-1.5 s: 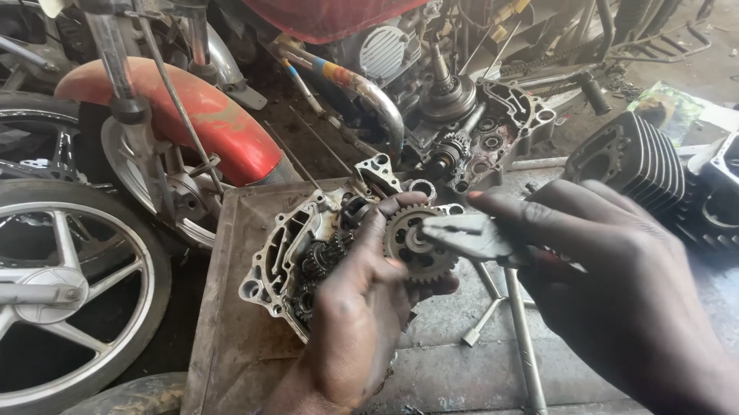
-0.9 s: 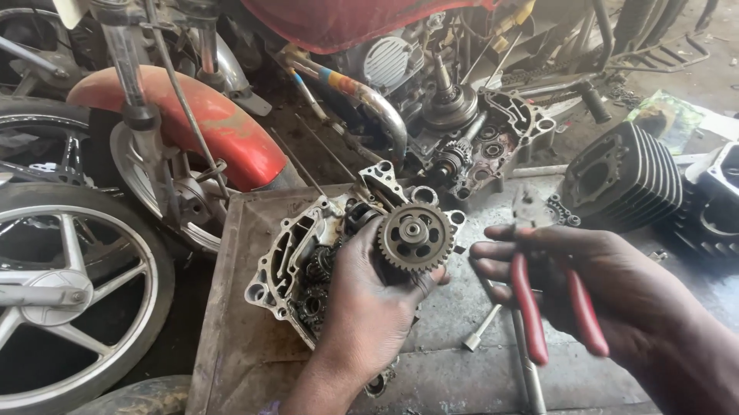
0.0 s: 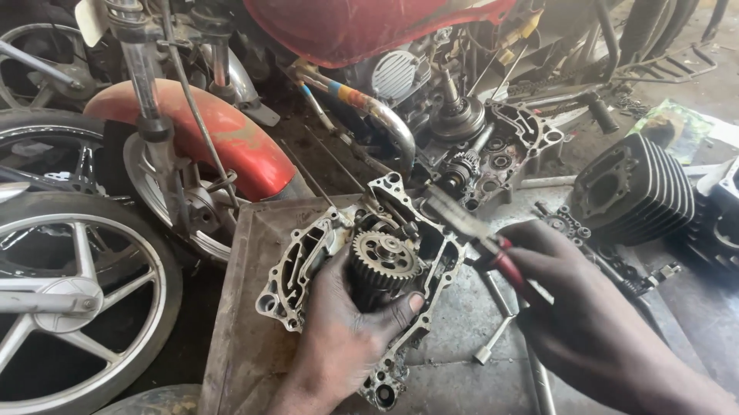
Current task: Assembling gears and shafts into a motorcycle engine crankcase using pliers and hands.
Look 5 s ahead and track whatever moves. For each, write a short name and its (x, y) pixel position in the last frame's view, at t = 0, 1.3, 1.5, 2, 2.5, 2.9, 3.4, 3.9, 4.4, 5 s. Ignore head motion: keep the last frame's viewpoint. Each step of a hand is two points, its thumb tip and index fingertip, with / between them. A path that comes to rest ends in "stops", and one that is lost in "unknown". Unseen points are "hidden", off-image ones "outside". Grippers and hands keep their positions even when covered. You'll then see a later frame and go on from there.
toothed steel gear on a shaft: (385, 259) (378, 277) (379, 277) (379, 282) (379, 277) (376, 277) (381, 279) stops
red-handled pliers: (491, 248) (451, 272) (468, 266) (482, 265) (460, 267) (458, 272) (478, 267) (472, 265) (463, 268) (484, 259)
left hand: (423, 296)/(402, 243) (407, 309)/(393, 256) (404, 313)/(393, 256) (397, 314)/(393, 269) (404, 317)/(390, 254) (396, 313)/(394, 254) (404, 320)/(386, 245) (402, 322)/(393, 256) (405, 321)/(389, 253) (405, 317)/(387, 259)
right hand: (494, 277)/(481, 277) (472, 294)/(465, 293) (483, 286)/(464, 273) (486, 279)/(449, 274) (472, 288)/(469, 295) (467, 289)/(465, 291) (481, 277)/(452, 289) (477, 279)/(447, 277) (468, 285)/(472, 288) (481, 276)/(449, 277)

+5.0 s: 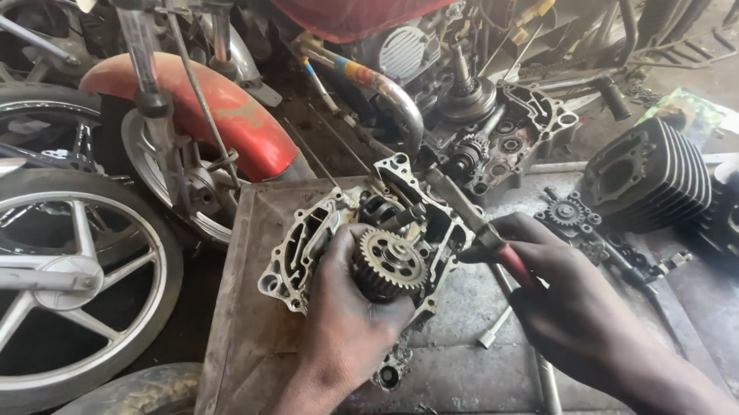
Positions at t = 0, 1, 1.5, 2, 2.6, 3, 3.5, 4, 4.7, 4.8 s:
toothed steel gear on a shaft: (389, 262) (393, 258) (395, 257) (398, 259) (396, 257) (377, 270) (365, 270) stops
red-handled pliers: (494, 242) (479, 247) (477, 249) (476, 252) (492, 246) (474, 262) (489, 253) (462, 267) (476, 262) (455, 275)
left hand: (413, 299)/(395, 239) (423, 288)/(381, 224) (424, 288)/(382, 225) (435, 291)/(387, 223) (368, 252)/(400, 228) (357, 244)/(386, 244) (351, 249)/(376, 250) (343, 254)/(375, 245) stops
right hand: (491, 259)/(457, 259) (485, 262)/(470, 270) (483, 264)/(479, 279) (486, 266)/(483, 279) (491, 256)/(468, 266) (486, 276)/(492, 289) (495, 265)/(520, 302) (476, 284)/(497, 300) (484, 271)/(500, 315) (465, 286)/(495, 311)

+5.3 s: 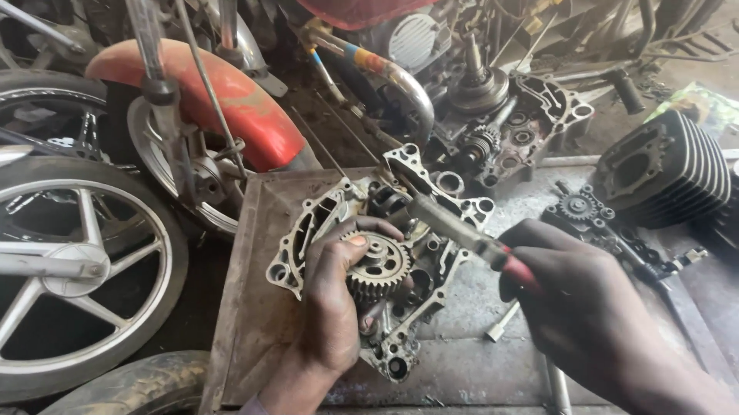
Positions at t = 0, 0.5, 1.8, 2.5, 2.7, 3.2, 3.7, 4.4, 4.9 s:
toothed steel gear on a shaft: (376, 264) (376, 266) (453, 258) (526, 266) (530, 261) (517, 267) (519, 279) (536, 275) (530, 270)
red-handled pliers: (497, 255) (493, 253) (579, 176) (593, 236) (590, 255) (585, 261) (564, 274) (568, 278) (567, 269)
left hand: (359, 244)/(402, 243) (359, 250)/(401, 248) (441, 261)/(469, 233) (529, 266)/(532, 247) (535, 267)/(537, 247) (508, 269)/(498, 244) (504, 268)/(502, 248) (526, 261)/(513, 244) (525, 260)/(529, 243)
right hand: (499, 263)/(518, 307) (500, 265)/(519, 303) (559, 200)/(548, 233) (603, 299)/(615, 313) (598, 311)/(602, 321) (593, 316)/(585, 237) (578, 319)/(561, 265) (578, 321)/(565, 255) (575, 312)/(568, 245)

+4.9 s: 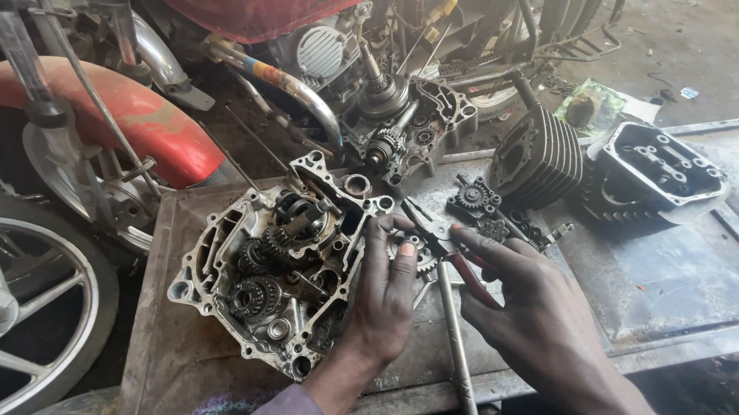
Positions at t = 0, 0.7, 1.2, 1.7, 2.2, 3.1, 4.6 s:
toothed steel gear on a shaft: (415, 255) (412, 264) (416, 269) (404, 253) (393, 252) (404, 254) (406, 255)
red-handled pliers: (450, 250) (445, 253) (440, 246) (454, 245) (449, 266) (458, 264) (462, 263)
left hand: (407, 246)/(414, 230) (402, 248)/(413, 240) (411, 261)/(416, 235) (395, 244)/(402, 227) (386, 240)/(390, 222) (389, 245)/(400, 227) (396, 244)/(406, 238)
right hand: (458, 288)/(451, 228) (461, 301)/(444, 210) (448, 288)/(435, 205) (471, 295)/(444, 207) (456, 303)/(434, 236) (472, 300)/(445, 238) (485, 304)/(451, 230)

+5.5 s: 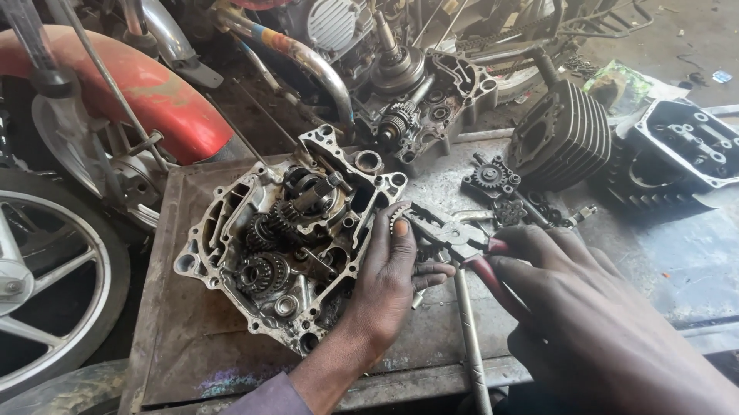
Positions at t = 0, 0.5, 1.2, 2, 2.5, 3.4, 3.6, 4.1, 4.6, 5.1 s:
toothed steel gear on a shaft: (417, 231) (424, 235) (425, 243) (417, 234) (421, 235) (429, 237) stops
red-handled pliers: (476, 250) (479, 256) (470, 276) (434, 289) (418, 293) (415, 302) stops
L-shaped socket wrench: (468, 314) (468, 314) (468, 314) (468, 314) (465, 309) (533, 228) (546, 255) (535, 257) (534, 258) (535, 248)
left hand: (405, 220)/(417, 205) (410, 228)/(412, 197) (463, 281)/(525, 271) (431, 259)/(469, 304) (431, 264)/(452, 317) (434, 276)/(441, 329) stops
right hand: (487, 297)/(484, 283) (519, 327)/(495, 270) (490, 331)/(494, 296) (491, 230)/(491, 245) (429, 297)/(489, 326) (523, 242)/(506, 188) (503, 260)/(470, 225) (491, 266)/(456, 227) (488, 262)/(457, 223) (489, 253)/(460, 209)

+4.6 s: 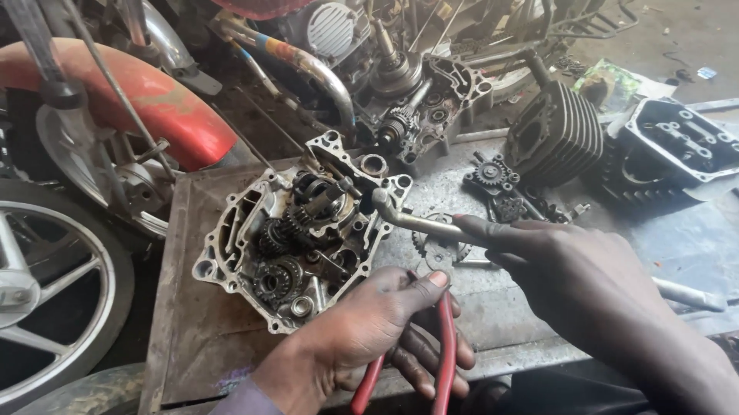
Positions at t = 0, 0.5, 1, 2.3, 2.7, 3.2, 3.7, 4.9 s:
toothed steel gear on a shaft: (440, 240) (440, 239) (448, 243) (418, 205) (377, 223) (352, 211) (322, 228) (387, 232)
red-handled pliers: (427, 300) (430, 298) (435, 304) (293, 241) (269, 245) (274, 239) (251, 236) (251, 236)
L-shaped socket wrench: (537, 254) (537, 245) (525, 276) (484, 279) stops
left hand: (446, 272)/(454, 321) (448, 275)/(456, 323) (450, 284)/(458, 318) (297, 213)/(319, 246) (286, 235)/(289, 244) (292, 235)/(276, 218) (348, 259)/(318, 185) (423, 273)/(386, 187)
right hand: (493, 259)/(461, 223) (493, 251)/(464, 210) (484, 245)/(478, 225) (400, 235)/(416, 184) (359, 261)/(370, 196) (339, 246)/(379, 208) (329, 262)/(354, 222) (405, 286)/(394, 211)

